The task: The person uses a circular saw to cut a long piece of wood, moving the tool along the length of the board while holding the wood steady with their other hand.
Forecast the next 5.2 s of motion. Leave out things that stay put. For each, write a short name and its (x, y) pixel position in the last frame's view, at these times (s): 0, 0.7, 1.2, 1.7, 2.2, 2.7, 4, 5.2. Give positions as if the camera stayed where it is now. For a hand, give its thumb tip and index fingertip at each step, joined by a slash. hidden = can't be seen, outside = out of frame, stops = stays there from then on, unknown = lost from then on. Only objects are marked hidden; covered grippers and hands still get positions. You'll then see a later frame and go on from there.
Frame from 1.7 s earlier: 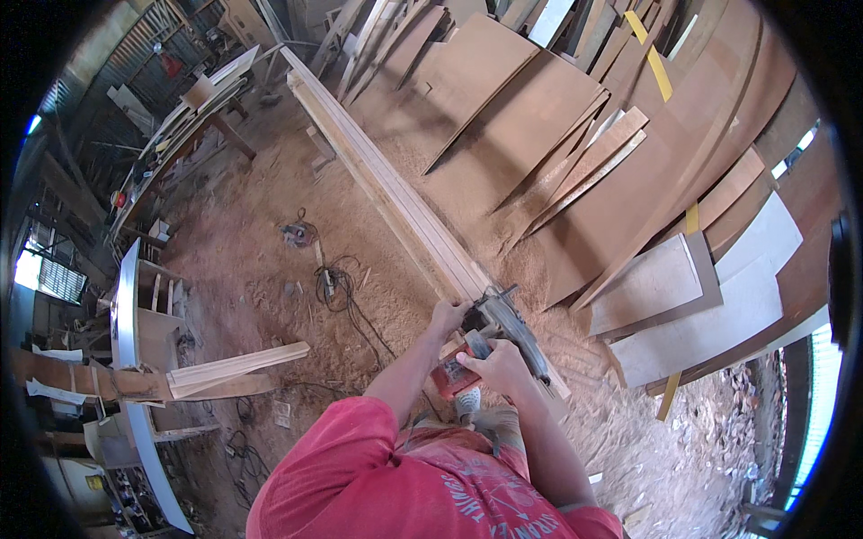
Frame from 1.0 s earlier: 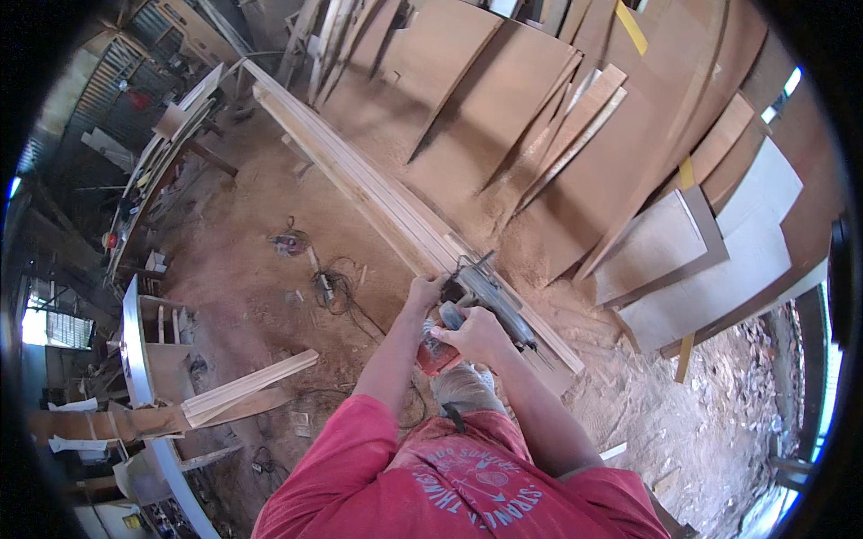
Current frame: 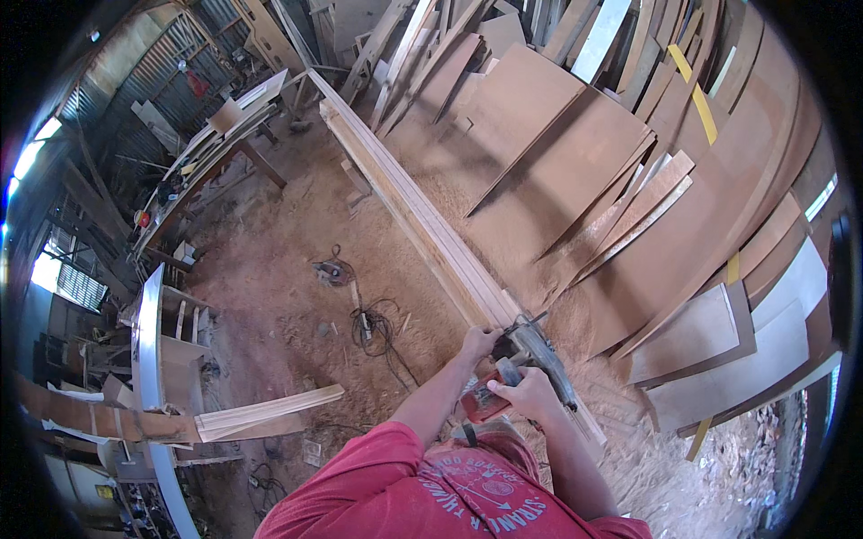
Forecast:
red and grey circular saw: (518, 367) (509, 355) (502, 344) (496, 336) (487, 330) (480, 320) (461, 294) (443, 270)
left hand: (501, 329)/(498, 337) (494, 317)/(489, 326) (488, 309)/(485, 318) (481, 303)/(479, 310) (475, 293)/(472, 302) (463, 284)/(462, 294) (441, 261)/(441, 273) (430, 244)/(431, 255)
right hand: (492, 387)/(507, 382) (480, 367)/(496, 367) (473, 354)/(491, 357) (464, 340)/(483, 344) (455, 329)/(474, 331) (440, 318)/(467, 326) (416, 282)/(438, 296) (402, 261)/(426, 273)

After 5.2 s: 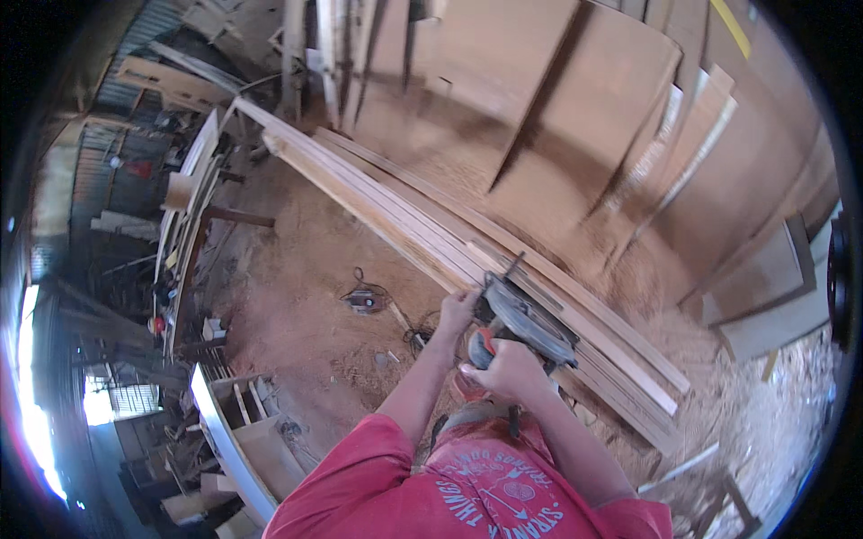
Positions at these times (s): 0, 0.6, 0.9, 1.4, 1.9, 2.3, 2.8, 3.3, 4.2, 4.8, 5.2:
red and grey circular saw: (510, 333) (499, 323) (495, 318) (491, 316) (491, 312) (492, 309) (497, 302) (484, 309) (485, 309) (472, 298) (480, 305)
left hand: (476, 288)/(480, 296) (472, 280)/(476, 288) (467, 274)/(470, 285) (465, 273)/(469, 279) (465, 269)/(468, 277) (469, 267)/(469, 276) (475, 265)/(473, 272) (465, 226)/(413, 223) (470, 223)/(421, 217) (456, 215)/(409, 210) (456, 215)/(411, 211)
right hand: (465, 371)/(495, 361) (455, 359)/(486, 348) (448, 351)/(480, 341) (443, 346)/(479, 342) (443, 347)/(480, 335) (448, 341)/(482, 337) (454, 333)/(486, 327) (467, 336)/(495, 329) (468, 332)/(498, 327) (453, 317)/(479, 312) (462, 330)/(490, 322)

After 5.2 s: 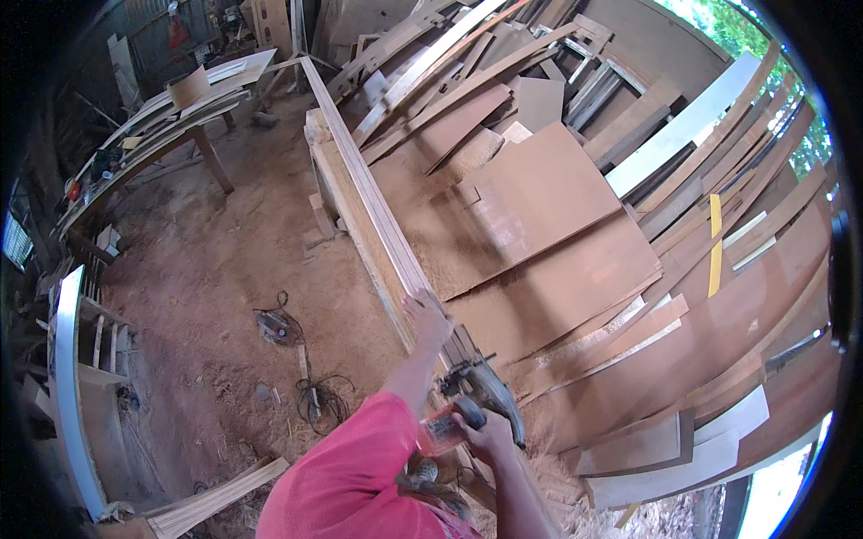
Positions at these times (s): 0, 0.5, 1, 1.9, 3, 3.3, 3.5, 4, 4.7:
red and grey circular saw: (473, 403) (480, 428) (489, 428) (484, 425) (457, 381) (450, 365) (444, 356) (434, 332) (423, 316)
left hand: (451, 316)/(415, 290) (454, 338)/(425, 313) (443, 385)/(438, 374) (419, 321)/(407, 279) (402, 310)/(410, 284) (400, 307)/(411, 287) (396, 309)/(412, 292) (396, 307)/(413, 291) (378, 232)/(372, 203)
right hand: (454, 419)/(470, 419) (463, 443)/(476, 442) (459, 442)/(472, 425) (456, 453)/(471, 449) (448, 412)/(453, 404) (440, 397)/(445, 387) (435, 387)/(439, 378) (424, 360)/(429, 352) (412, 348)/(419, 340)

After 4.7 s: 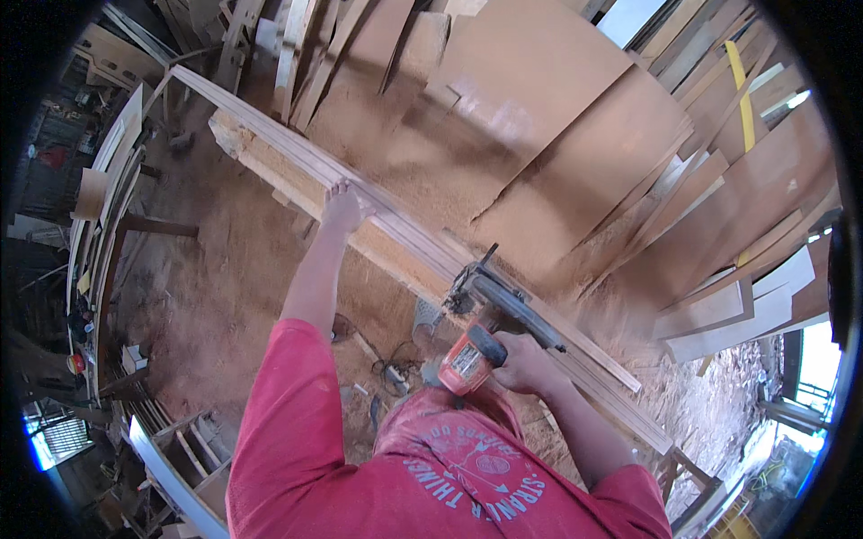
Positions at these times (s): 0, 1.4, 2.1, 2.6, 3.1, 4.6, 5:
red and grey circular saw: (488, 321) (381, 236) (364, 218) (341, 206) (312, 182) (271, 149) (267, 151)
left hand: (373, 211)/(345, 180) (337, 207)/(346, 183) (299, 154)/(287, 136) (297, 157)/(279, 132) (289, 154)/(282, 134) (252, 123)/(245, 107) (253, 130)/(241, 114)
right hand: (495, 368)/(497, 351) (377, 271)/(382, 257) (361, 259)/(366, 246) (341, 246)/(344, 227) (305, 215)/(318, 205) (264, 173)/(273, 167) (259, 178)/(268, 167)

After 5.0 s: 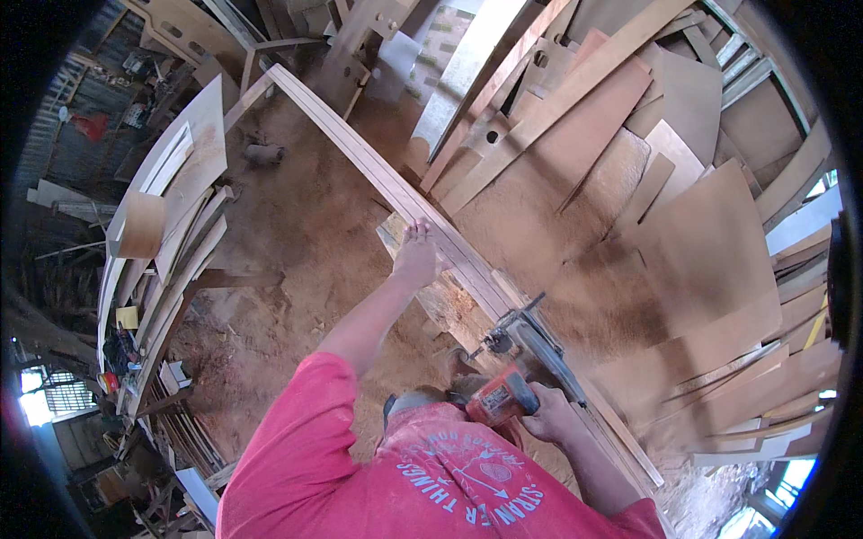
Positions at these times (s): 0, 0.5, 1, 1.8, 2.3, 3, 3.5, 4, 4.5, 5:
red and grey circular saw: (519, 367) (500, 343) (478, 316) (450, 271) (435, 264) (408, 235) (395, 213) (379, 194) (365, 176) (347, 159)
left hand: (448, 265)/(424, 225) (438, 263)/(425, 227) (428, 264)/(428, 232) (410, 257)/(428, 224) (365, 174)/(349, 144) (368, 177)/(352, 149) (369, 177)/(355, 147) (368, 175)/(357, 150) (356, 166)/(355, 148) (323, 119)/(316, 122)
right hand: (523, 417)/(525, 396) (499, 390)/(502, 369) (479, 363)/(480, 341) (436, 319)/(446, 302) (424, 308)/(430, 290) (394, 278)/(404, 264) (387, 253)/(391, 237) (369, 230)/(377, 217) (357, 208)/(363, 199) (339, 183)/(350, 176)

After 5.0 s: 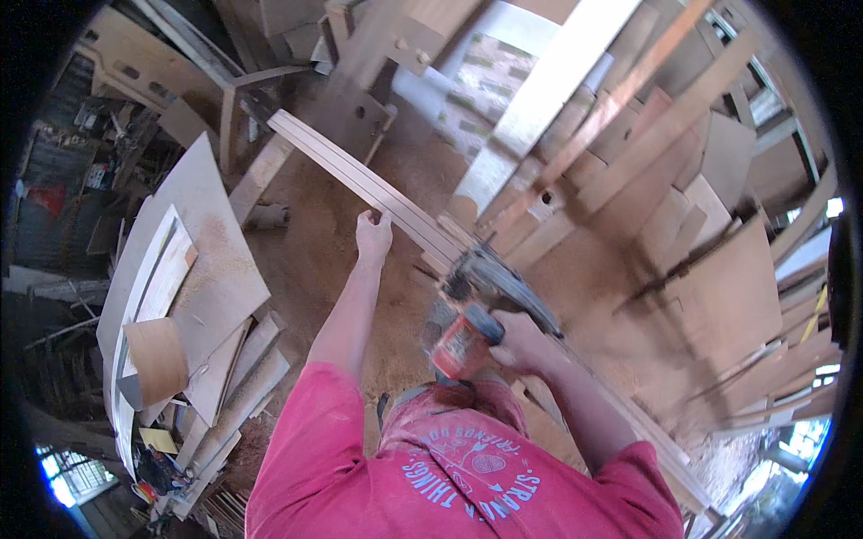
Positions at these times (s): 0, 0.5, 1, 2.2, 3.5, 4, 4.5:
red and grey circular saw: (483, 307) (484, 300) (455, 278) (416, 242) (447, 263) stops
left hand: (387, 210)/(371, 209) (378, 197)/(379, 202) (379, 202)/(377, 207) (299, 146)/(288, 145) (317, 131)/(290, 136) (305, 138)/(290, 140) (308, 136)/(289, 140)
right hand: (488, 347)/(490, 329) (493, 351)/(490, 329) (450, 319)/(460, 306) (418, 290)/(424, 273) (447, 316)/(448, 290) (428, 319)/(436, 296) (425, 321)/(432, 300)

